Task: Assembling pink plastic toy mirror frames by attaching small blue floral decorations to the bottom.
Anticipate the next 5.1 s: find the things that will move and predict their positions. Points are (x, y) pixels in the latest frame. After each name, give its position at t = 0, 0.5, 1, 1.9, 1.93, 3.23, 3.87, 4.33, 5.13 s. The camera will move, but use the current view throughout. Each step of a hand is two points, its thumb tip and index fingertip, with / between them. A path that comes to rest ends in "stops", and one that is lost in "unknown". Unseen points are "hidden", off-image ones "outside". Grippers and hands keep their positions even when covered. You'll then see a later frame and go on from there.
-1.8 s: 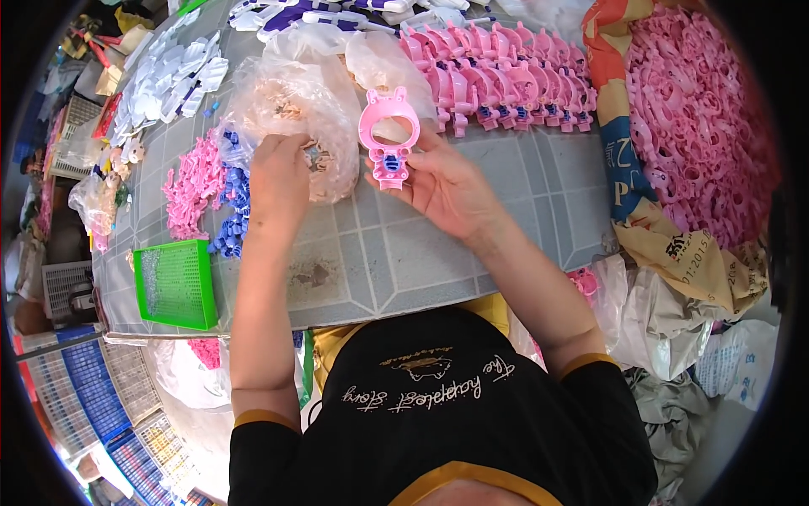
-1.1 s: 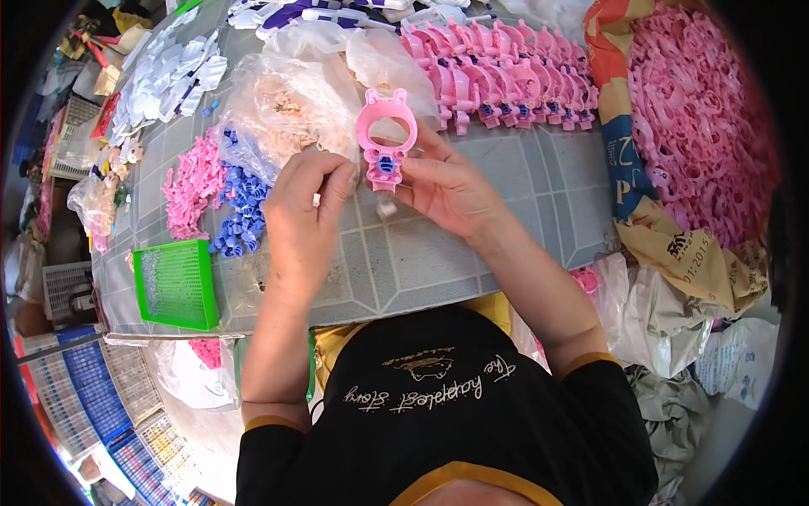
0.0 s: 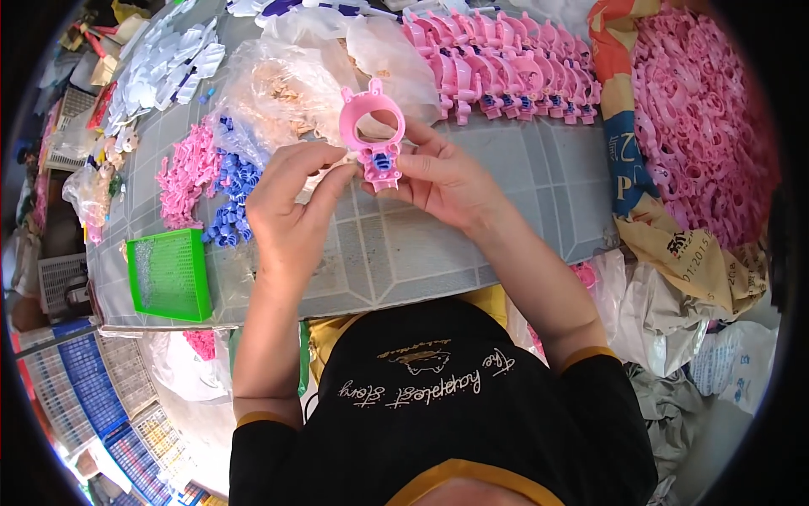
pink rabbit-shaped toy frame: (375, 137) (371, 141) (373, 141) (449, 75) (449, 76) (380, 158) (384, 157) (384, 172) (365, 166)
small beige plastic piece: (353, 156) (363, 157) hidden hidden hidden (378, 169) (388, 168) (384, 182) hidden
left hand: (345, 171)/(334, 153) (357, 170)/(349, 153) (360, 165)/(359, 148) (373, 98)/(373, 90) (370, 97)/(371, 87) (372, 142)/(373, 128) (369, 148)/(372, 138) (364, 163)/(374, 148) (269, 163)/(268, 142)
right hand: (400, 153)/(374, 114) (389, 164)/(371, 114) (392, 166)/(376, 114) (466, 94)/(450, 70) (465, 95)/(450, 70) (417, 113)/(368, 152) (419, 112)/(379, 155) (408, 121)/(380, 171) (389, 154)/(361, 155)

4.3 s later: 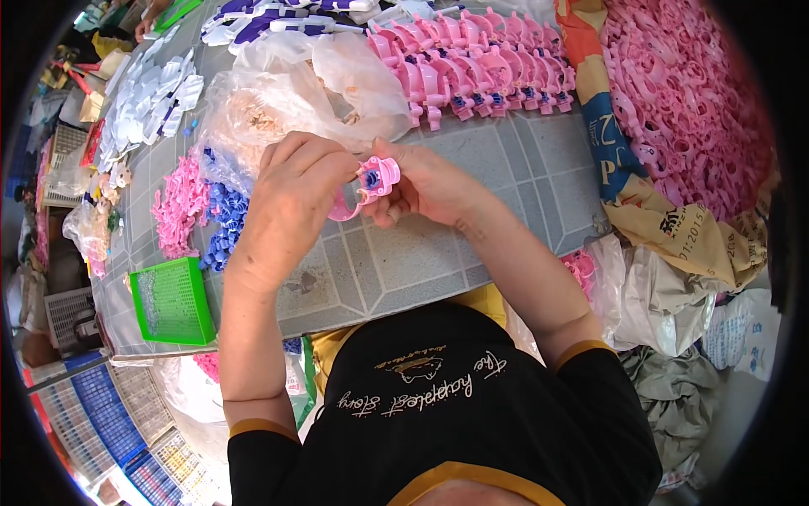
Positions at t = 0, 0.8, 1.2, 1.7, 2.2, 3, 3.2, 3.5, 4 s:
pink rabbit-shaped toy frame: (360, 186) (346, 181) (364, 181) (347, 194) (346, 251) (340, 261) (342, 263) (346, 202) (324, 219)
small pink plastic piece: hidden hidden hidden (195, 206) (325, 210) (328, 218) (331, 218) hidden hidden
left hand: (338, 181)/(346, 165) (250, 190)/(246, 171) (189, 213)/(187, 204) (202, 211)/(196, 206) (312, 223)/(312, 203) (311, 227)/(315, 209) (316, 228)/(320, 211) (199, 198)/(197, 189) (209, 206)/(205, 199)
right hand: (378, 133)/(357, 185) (363, 168)/(338, 172) (359, 203)/(353, 185) (352, 211)/(343, 180) (359, 239)/(349, 230) (356, 248)/(340, 236) (352, 244)/(334, 227) (349, 225)/(333, 185) (357, 215)/(335, 195)

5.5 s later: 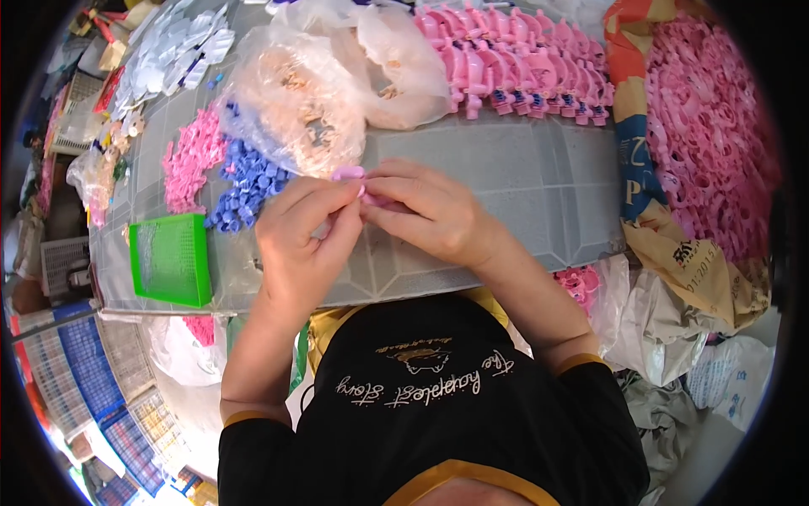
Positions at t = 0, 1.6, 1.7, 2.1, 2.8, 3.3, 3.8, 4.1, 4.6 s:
pink rabbit-shaped toy frame: (354, 183) (470, 127) stops
pink rabbit-shaped toy frame: hidden hidden hidden (507, 161) (359, 145) (390, 110) (397, 91) (385, 97) (382, 111)
small blue plastic decoration: hidden hidden hidden (257, 204) (356, 174) (382, 134) (396, 115) (386, 122) (375, 137)
small beige plastic piece: hidden hidden hidden hidden hidden hidden hidden (325, 119) (366, 124)
left hand: (349, 205)/(351, 182) (390, 233)/(389, 223) (387, 232)/(385, 222) (264, 192)/(260, 184) (345, 179)/(339, 174) (304, 139)/(295, 136) (317, 121)/(312, 118) (320, 130)/(316, 117) (360, 138)/(351, 126)
right hand: (381, 220)/(362, 202) (671, 147)/(675, 151) (677, 148)/(684, 150) (532, 147)/(506, 130) (373, 152)/(343, 133) (378, 153)/(372, 107) (407, 120)/(402, 88) (400, 124)/(392, 93) (383, 146)/(378, 102)

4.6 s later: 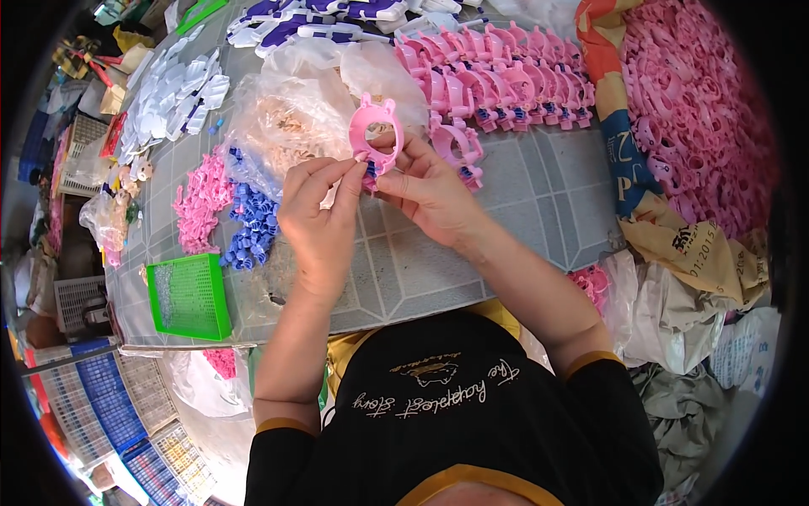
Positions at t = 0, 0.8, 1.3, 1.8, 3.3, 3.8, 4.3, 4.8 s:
pink rabbit-shaped toy frame: (375, 144) (358, 149) (418, 105) (439, 91) (364, 163) (370, 178) (364, 205) (365, 195)
small blue plastic decoration: (372, 170) (369, 171) (412, 128) (428, 113) (376, 176) (378, 188) hidden hidden
left hand: (357, 172)/(348, 161) (347, 175)/(345, 159) (341, 133)/(345, 116) (374, 124)/(374, 112) (355, 168)/(359, 154) (362, 187)/(363, 174) (265, 219)/(264, 201) (209, 222)/(205, 218)
right hand: (379, 178)/(371, 135) (381, 173)/(370, 143) (423, 133)/(421, 106) (441, 120)/(443, 95) (395, 146)/(360, 158) (395, 156)/(360, 176) (370, 210)/(357, 201) (369, 208)/(360, 196)

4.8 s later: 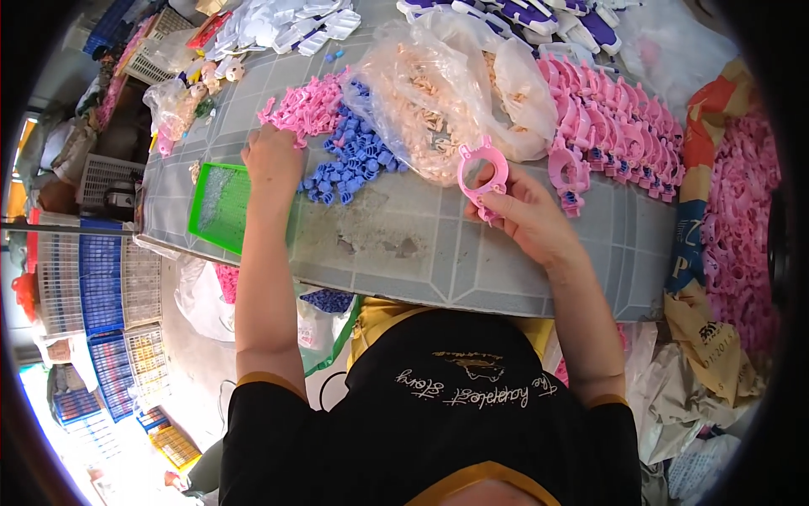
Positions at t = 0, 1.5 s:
pink rabbit-shaped toy frame: (483, 178) (459, 239)
left hand: (293, 143)/(290, 137) (436, 194)/(441, 151)
right hand: (484, 192)/(475, 177) (470, 228)/(474, 222)

